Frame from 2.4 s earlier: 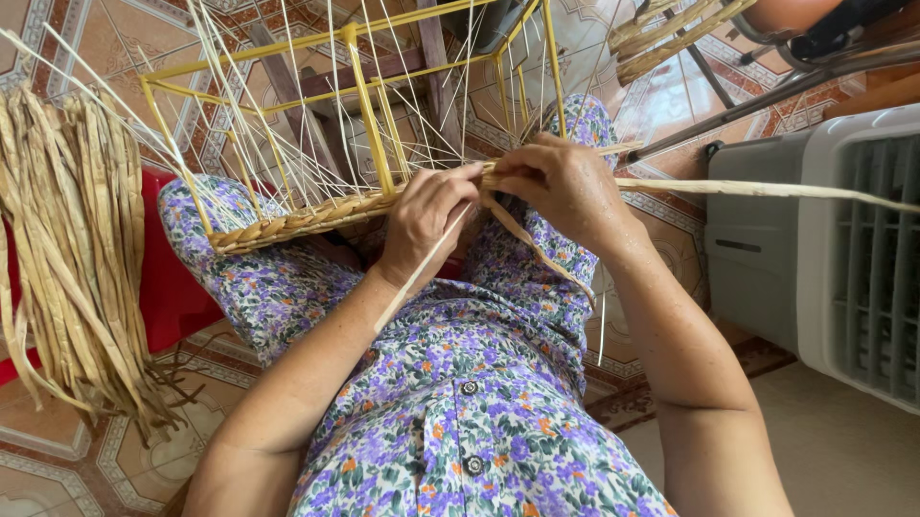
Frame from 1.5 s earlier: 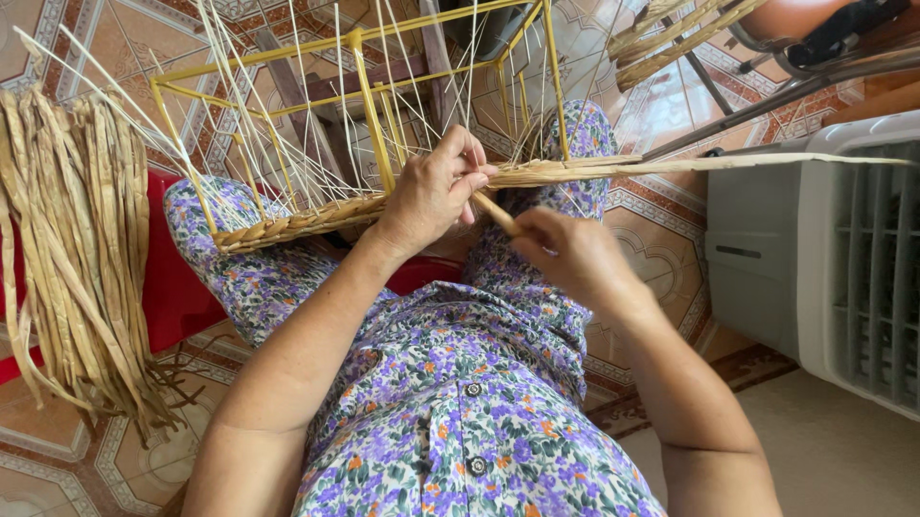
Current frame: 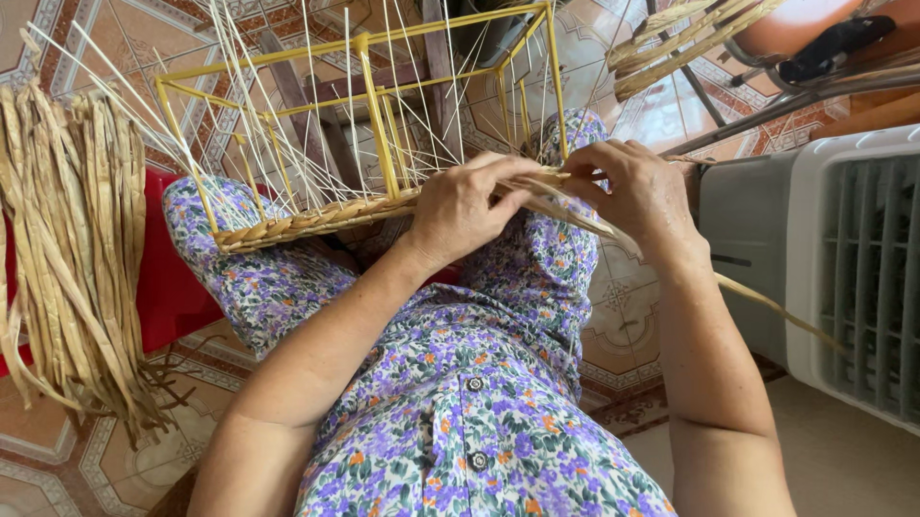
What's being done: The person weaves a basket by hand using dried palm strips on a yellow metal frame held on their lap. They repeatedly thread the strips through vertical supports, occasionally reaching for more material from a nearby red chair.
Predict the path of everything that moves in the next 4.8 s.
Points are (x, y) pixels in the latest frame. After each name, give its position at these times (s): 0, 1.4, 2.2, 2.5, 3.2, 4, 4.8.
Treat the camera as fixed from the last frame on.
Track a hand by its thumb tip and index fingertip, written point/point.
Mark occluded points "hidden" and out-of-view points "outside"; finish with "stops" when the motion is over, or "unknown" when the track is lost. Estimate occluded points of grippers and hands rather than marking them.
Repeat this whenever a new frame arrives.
long dried palm strip: (697, 270) (723, 126) (738, 177) (706, 117) (722, 121) (604, 304) (587, 271)
left hand: (521, 198)/(529, 179) (518, 186)/(512, 175) (509, 172)/(494, 156) (535, 166)/(534, 163) (539, 161)/(533, 162) (536, 160)/(531, 155) (560, 171)/(553, 165)
right hand: (566, 186)/(572, 166) (546, 168)/(539, 156) (569, 183)/(583, 178) (566, 213)/(591, 190) (564, 176)/(565, 165) (572, 230)/(573, 197) (573, 175)/(573, 165)

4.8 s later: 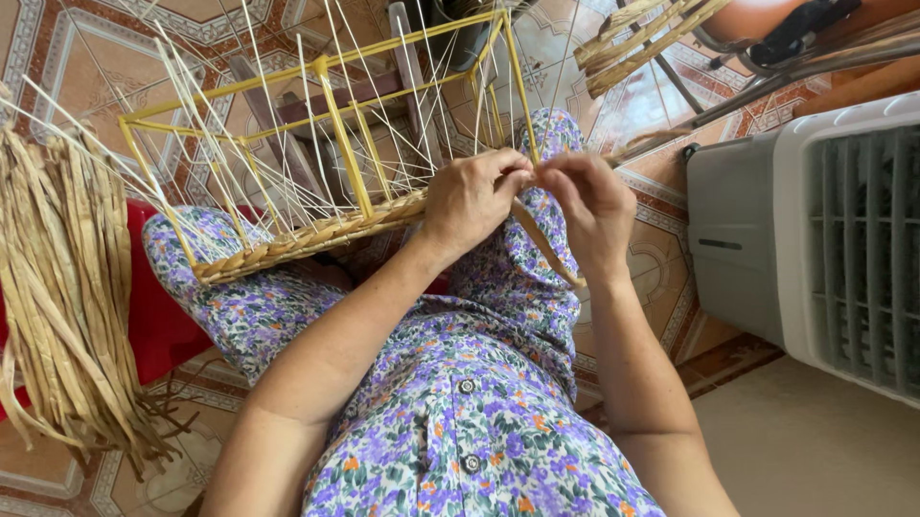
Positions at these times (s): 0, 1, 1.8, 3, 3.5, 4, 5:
long dried palm strip: (568, 270) (558, 262) (727, 103) (496, 82) (472, 60) (470, 55) (484, 59)
left hand: (533, 174)/(526, 168) (529, 206)/(514, 175) (543, 171)/(532, 173) (524, 166)/(520, 174) stops
right hand: (546, 177)/(545, 167) (550, 176)/(555, 181) (582, 167)/(584, 158) (534, 141)/(528, 122) (548, 161)/(558, 128) (539, 163)/(528, 152) (546, 104)/(531, 104)

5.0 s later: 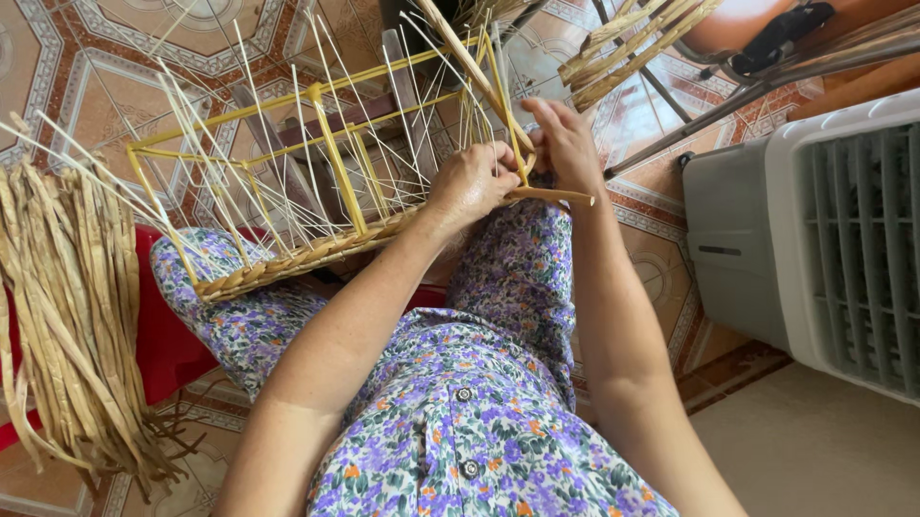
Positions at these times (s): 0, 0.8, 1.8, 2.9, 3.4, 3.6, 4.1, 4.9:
yellow metal basket frame with woven base: (332, 169) (328, 160) (329, 162) (333, 164) (328, 164) (329, 163) (333, 165) (241, 222)
long dried palm strip: (471, 69) (492, 79) (489, 88) (592, 145) (675, 158) (683, 156) (645, 155) (562, 115)
left hand: (515, 178)/(514, 170) (516, 186)/(513, 174) (505, 180)/(514, 175) (518, 167)/(516, 161) (510, 164)/(518, 156) (512, 164)/(519, 158) (535, 165)/(522, 155) (276, 174)/(236, 188)
right hand: (535, 110)/(520, 110) (560, 163)/(589, 154) (588, 184)/(583, 161) (648, 180)/(639, 179) (651, 185)/(638, 177) (543, 201)/(560, 183) (535, 169)/(532, 156) (565, 187)/(540, 147)

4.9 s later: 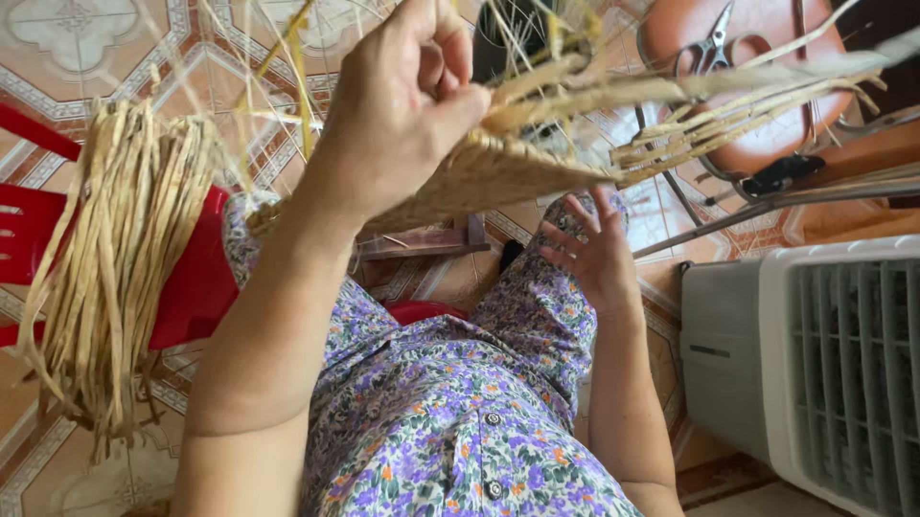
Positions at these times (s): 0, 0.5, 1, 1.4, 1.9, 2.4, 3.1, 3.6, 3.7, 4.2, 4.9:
yellow metal basket frame with woven base: (431, 115) (472, 165) (435, 165) (428, 165) (432, 171) (424, 170) (420, 163) (426, 164) (422, 168) (435, 159) (429, 154)
long dried palm strip: (704, 86) (609, 320) (592, 318) (575, 342) (402, 424) (374, 435) (353, 452) (385, 438) (381, 439) (495, 385) (511, 386)
left hand: (472, 88)/(449, 85) (362, 266)/(364, 238) (334, 270)/(342, 240) (345, 262)/(345, 260) (330, 262)/(338, 259) (313, 271)/(335, 272) (323, 295)/(326, 286) (313, 306)/(337, 288) (322, 304)/(341, 285) (366, 256)/(358, 255) (358, 261)/(363, 250)
right hand: (617, 210)/(593, 184) (616, 250)/(579, 225) (567, 234)/(546, 212) (573, 230)/(611, 197) (346, 285)/(346, 264) (387, 317)/(381, 312) (313, 284)/(306, 271) (340, 258)/(342, 251) (367, 258)/(365, 252) (358, 229)/(356, 223) (389, 275)/(390, 251)

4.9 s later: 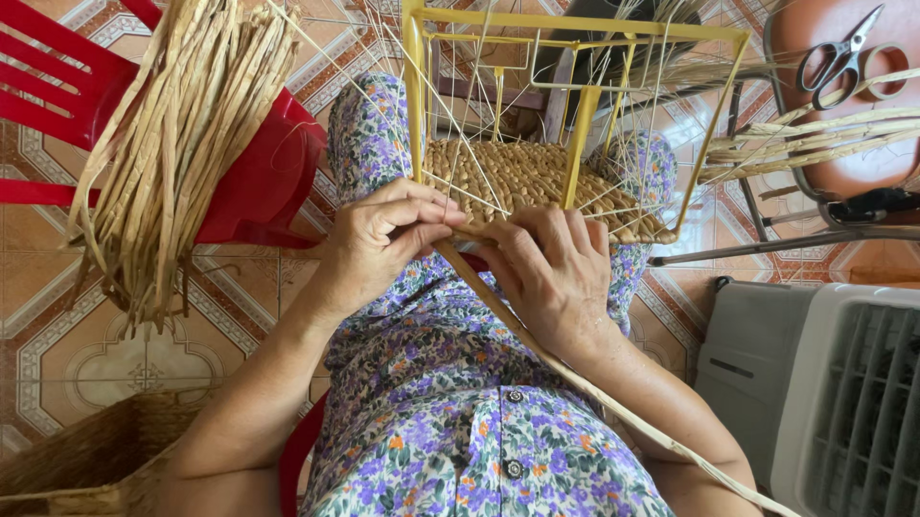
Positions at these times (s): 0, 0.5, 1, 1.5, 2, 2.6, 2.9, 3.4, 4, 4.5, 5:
long dried palm strip: (589, 391) (597, 413) (679, 234) (682, 271) (681, 336) (665, 212) (688, 224) (684, 231) (690, 273) (654, 266) (662, 253)
left hand: (448, 229)/(458, 219) (446, 218)/(441, 211) (461, 226)/(452, 216) (458, 225)/(450, 214) (459, 231)/(459, 224) (488, 234)/(488, 220) (488, 232)/(490, 225) (484, 228)/(492, 232) (457, 224)/(479, 217) (473, 214)/(426, 213) (492, 213)/(470, 203)
right hand: (481, 251)/(493, 226) (486, 350)/(481, 320) (545, 248)/(535, 230) (523, 224)/(530, 214) (511, 205)/(543, 182) (492, 198)/(497, 200) (563, 243)/(559, 239) (559, 267)/(546, 232) (638, 260)/(624, 257) (594, 281)/(575, 272) (481, 268)/(505, 251)

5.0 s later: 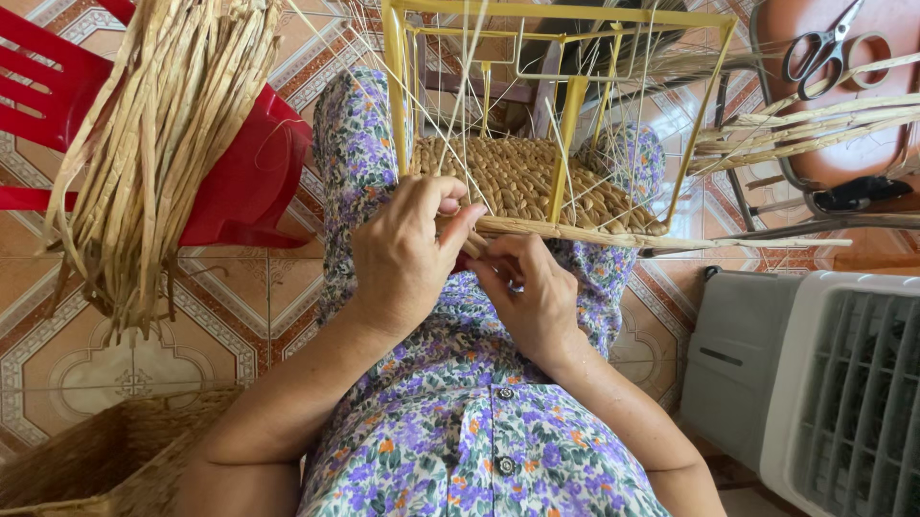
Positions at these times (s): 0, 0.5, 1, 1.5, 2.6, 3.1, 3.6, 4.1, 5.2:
yellow metal basket frame with woven base: (546, 124) (547, 124) (546, 129) (551, 126) (529, 138) (532, 132) (538, 127) (543, 136) (554, 137)
long dried palm strip: (654, 243) (657, 241) (676, 201) (270, 140) (372, 401) (371, 402) (368, 390) (369, 395) (281, 439)
dried palm strip: hidden hidden hidden hidden hidden (145, 117) (167, 191) (413, 307) (599, 284)
left hand: (482, 205)/(459, 195) (465, 207)/(439, 195) (469, 235)/(462, 219) (419, 237)/(421, 232) (295, 148)/(296, 138) (152, 182)/(148, 181) (145, 257)/(174, 254) (343, 368)/(352, 363) (437, 233)/(430, 223)
right hand: (472, 262)/(496, 244) (478, 261)/(483, 254) (551, 211)/(558, 197) (475, 249)/(492, 227) (426, 324)/(384, 303) (454, 317)/(416, 295) (432, 313)/(416, 298) (476, 249)/(473, 170) (477, 247)/(478, 229)

